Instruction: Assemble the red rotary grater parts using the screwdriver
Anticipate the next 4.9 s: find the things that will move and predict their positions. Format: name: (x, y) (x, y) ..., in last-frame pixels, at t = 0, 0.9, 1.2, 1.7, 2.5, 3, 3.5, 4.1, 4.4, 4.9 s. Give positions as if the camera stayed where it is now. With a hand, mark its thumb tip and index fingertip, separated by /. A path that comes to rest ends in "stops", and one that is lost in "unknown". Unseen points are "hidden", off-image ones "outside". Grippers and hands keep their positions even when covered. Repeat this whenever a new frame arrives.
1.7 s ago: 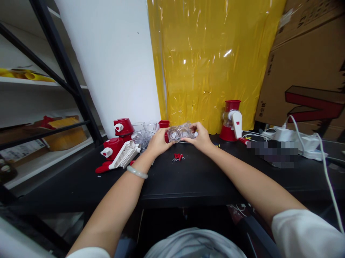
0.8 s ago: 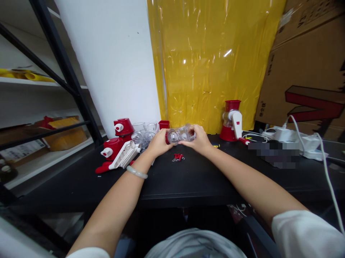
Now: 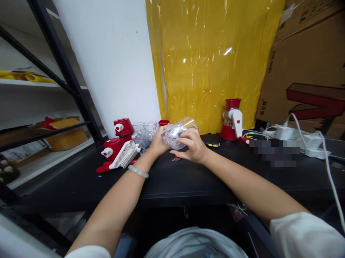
clear plastic grater housing: (178, 133) (175, 128) (175, 130) (173, 130) (174, 131) (176, 133) (179, 137) (173, 139) (171, 140) (170, 141)
black and yellow screwdriver: (211, 145) (211, 145) (203, 143) (212, 134) (222, 122) (218, 125) (217, 126) (213, 127) (210, 130) (208, 131)
left hand: (178, 139)/(172, 129) (174, 137)/(167, 127) (173, 137)/(167, 128) (168, 131)/(162, 128) (165, 127)/(164, 130) (169, 130)/(166, 131) (174, 137)/(168, 133) (167, 139)/(162, 134) (164, 141)/(160, 135) (163, 141)/(158, 135)
right hand: (172, 152)/(173, 142) (200, 124)/(200, 128) (206, 145)/(207, 143) (213, 131)/(217, 131) (233, 116)/(235, 120) (230, 117)/(233, 121) (229, 119)/(231, 122) (223, 121)/(225, 125) (221, 125)/(222, 126) (223, 123)/(220, 127)

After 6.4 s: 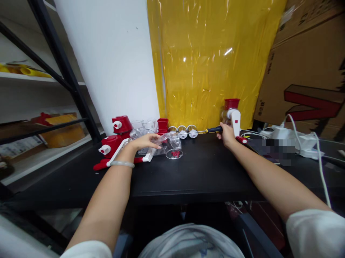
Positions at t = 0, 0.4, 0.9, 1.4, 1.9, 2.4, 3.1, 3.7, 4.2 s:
left hand: (161, 149)/(164, 142) (164, 148)/(165, 139) (172, 136)/(171, 133) stops

